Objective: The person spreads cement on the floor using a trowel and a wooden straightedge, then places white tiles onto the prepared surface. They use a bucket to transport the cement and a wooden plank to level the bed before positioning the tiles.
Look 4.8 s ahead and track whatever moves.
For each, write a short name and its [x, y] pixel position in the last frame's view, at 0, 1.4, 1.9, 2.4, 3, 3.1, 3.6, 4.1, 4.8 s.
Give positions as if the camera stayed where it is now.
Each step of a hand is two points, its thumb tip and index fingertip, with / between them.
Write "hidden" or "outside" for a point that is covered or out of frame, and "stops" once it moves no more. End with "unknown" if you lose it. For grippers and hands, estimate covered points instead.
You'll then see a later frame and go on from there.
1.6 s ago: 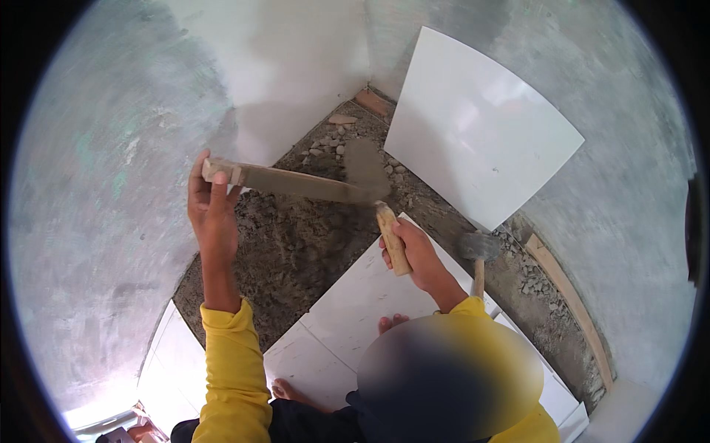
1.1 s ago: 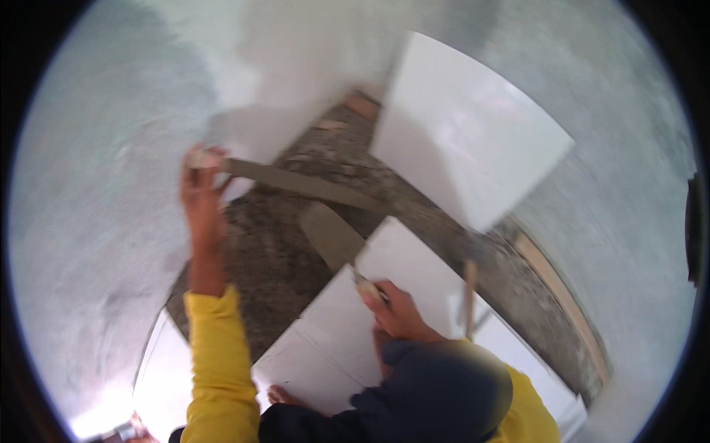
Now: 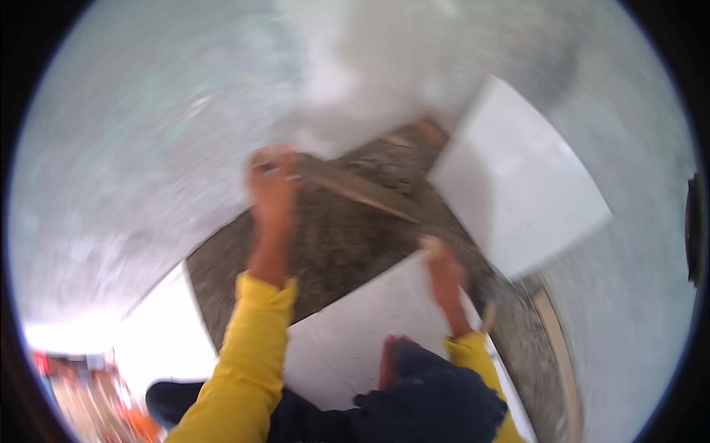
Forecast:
wooden straightedge plank: [344, 185] [214, 294] [198, 327] [192, 322] [208, 308] [208, 309] [217, 306] [227, 304] [228, 304]
left hand: [293, 148]/[274, 147] [184, 326]/[202, 331] [207, 386]/[203, 387] [210, 372]/[202, 372] [221, 357]/[213, 356] [221, 358]/[213, 356] [232, 356]/[223, 355] [244, 355]/[234, 353] [244, 353]/[236, 353]
right hand: [421, 264]/[433, 248] [255, 237]/[237, 236] [210, 248]/[198, 254] [188, 255]/[181, 260] [205, 232]/[197, 237] [207, 240]/[198, 245] [214, 246]/[205, 248] [222, 242]/[214, 245] [220, 243]/[214, 246]

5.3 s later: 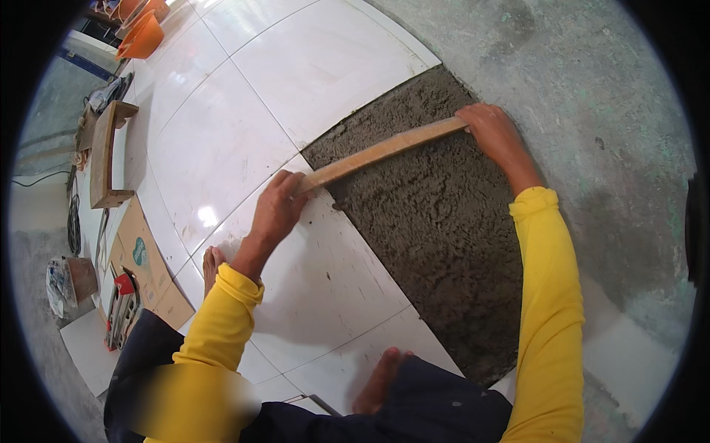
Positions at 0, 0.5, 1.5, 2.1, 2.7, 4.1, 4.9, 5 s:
wooden straightedge plank: [384, 150] [397, 172] [440, 234] [382, 157] [444, 238] [456, 253] [445, 234] [442, 227]
left hand: [306, 196]/[302, 179] [316, 208]/[313, 192] [362, 273]/[361, 255] [300, 192]/[298, 173] [355, 273]/[355, 255] [370, 278]/[371, 261] [357, 263]/[358, 247] [356, 261]/[357, 245]
right hand: [470, 123]/[461, 114] [491, 151]/[484, 139] [522, 212]/[516, 199] [477, 147]/[470, 131] [525, 218]/[517, 205] [538, 239]/[534, 225] [525, 222]/[520, 209] [524, 218]/[519, 205]

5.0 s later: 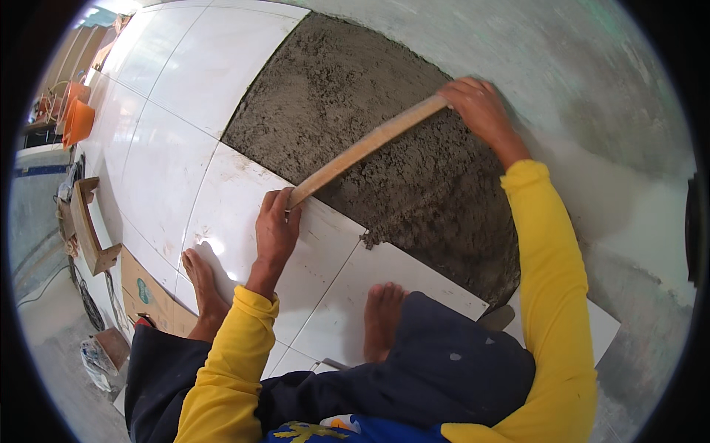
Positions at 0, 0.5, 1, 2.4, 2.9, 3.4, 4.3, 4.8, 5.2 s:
wooden straightedge plank: [368, 145] [434, 193] [394, 107] [367, 26] [356, 41] [354, 33] [344, 58] [355, 48] [313, 92]
left hand: [301, 209]/[295, 194] [368, 253]/[366, 233] [277, 108]/[285, 96] [295, 5]/outside [284, 21]/[294, 10] [281, 13]/[289, 7] [271, 42]/[277, 29] [282, 32]/[286, 20] [243, 75]/[250, 60]
right hand: [458, 106]/[445, 96] [514, 147]/[504, 138] [507, 145]/[504, 124] [449, 80]/[453, 67] [442, 90]/[445, 78] [448, 85]/[450, 72] [430, 111]/[431, 93] [438, 100]/[441, 85] [407, 150]/[405, 130]

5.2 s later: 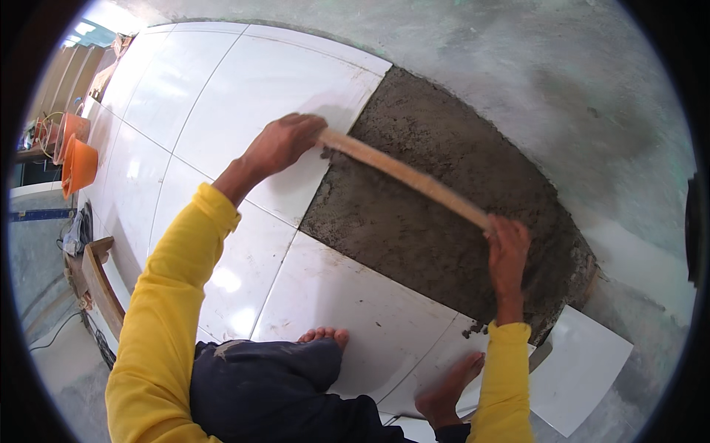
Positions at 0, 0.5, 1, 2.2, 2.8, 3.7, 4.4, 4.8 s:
wooden straightedge plank: [408, 176] [438, 132] [436, 141] [405, 182] [425, 156] [373, 223] [590, 236] [636, 287]
wooden-handled trowel: [536, 361] [536, 361] [536, 361] [536, 361] [536, 361] [536, 361] [536, 361] [514, 366]
left hand: [314, 142]/[323, 122] [350, 95]/[356, 80] [346, 108]/[352, 90] [309, 158]/[314, 140] [327, 133]/[332, 114] [285, 193]/[294, 174] [656, 246]/[671, 219] [674, 303]/[681, 286]
right hand: [491, 236]/[492, 218] [511, 198]/[514, 181] [510, 205]/[512, 189] [488, 240]/[491, 222] [499, 220]/[503, 203] [459, 287]/[462, 270] [592, 342]/[603, 334] [515, 367]/[522, 367]

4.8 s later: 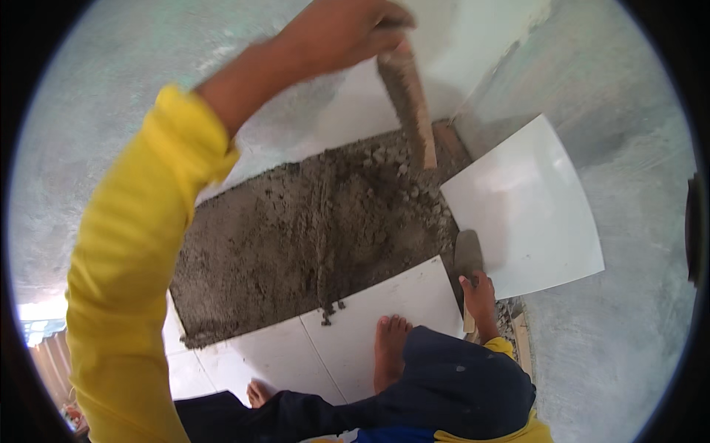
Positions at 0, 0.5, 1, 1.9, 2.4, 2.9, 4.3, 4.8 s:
wooden straightedge plank: [407, 100] [422, 104] stops
wooden-handled trowel: [470, 274] [486, 261] [255, 288] [243, 291] [266, 241] [217, 291] [216, 334] [206, 301]
left hand: [404, 37]/[400, 14] [272, 76]/[280, 43] [156, 358]/[159, 354] [189, 377]/[183, 373] [178, 368]/[172, 363] [173, 384]/[169, 382] stops
right hand: [461, 278]/[473, 269] [480, 278]/[491, 268] [258, 298]/[264, 286] [237, 286]/[240, 272] [288, 250]/[288, 235] [218, 304]/[225, 294] [206, 347]/[221, 339] [207, 311]/[212, 300]

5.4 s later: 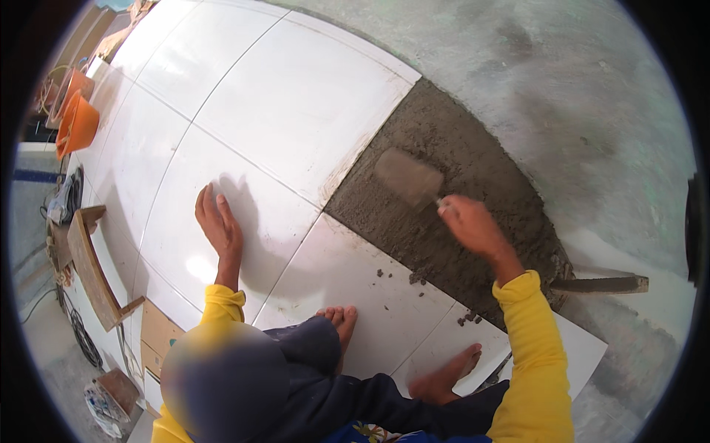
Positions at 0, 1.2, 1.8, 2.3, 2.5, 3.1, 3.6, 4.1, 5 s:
wooden-handled trowel: [433, 197] [420, 118] [411, 122] [415, 120] [425, 127] [408, 140] [350, 228] [389, 158] [403, 307]
right hand: [443, 208]/[447, 204] [421, 110]/[414, 116] [422, 123]/[406, 126] [422, 119]/[410, 125] [424, 125]/[413, 129] [409, 137]/[401, 143] [337, 240]/[337, 243] [386, 152]/[378, 159] [412, 332]/[415, 318]

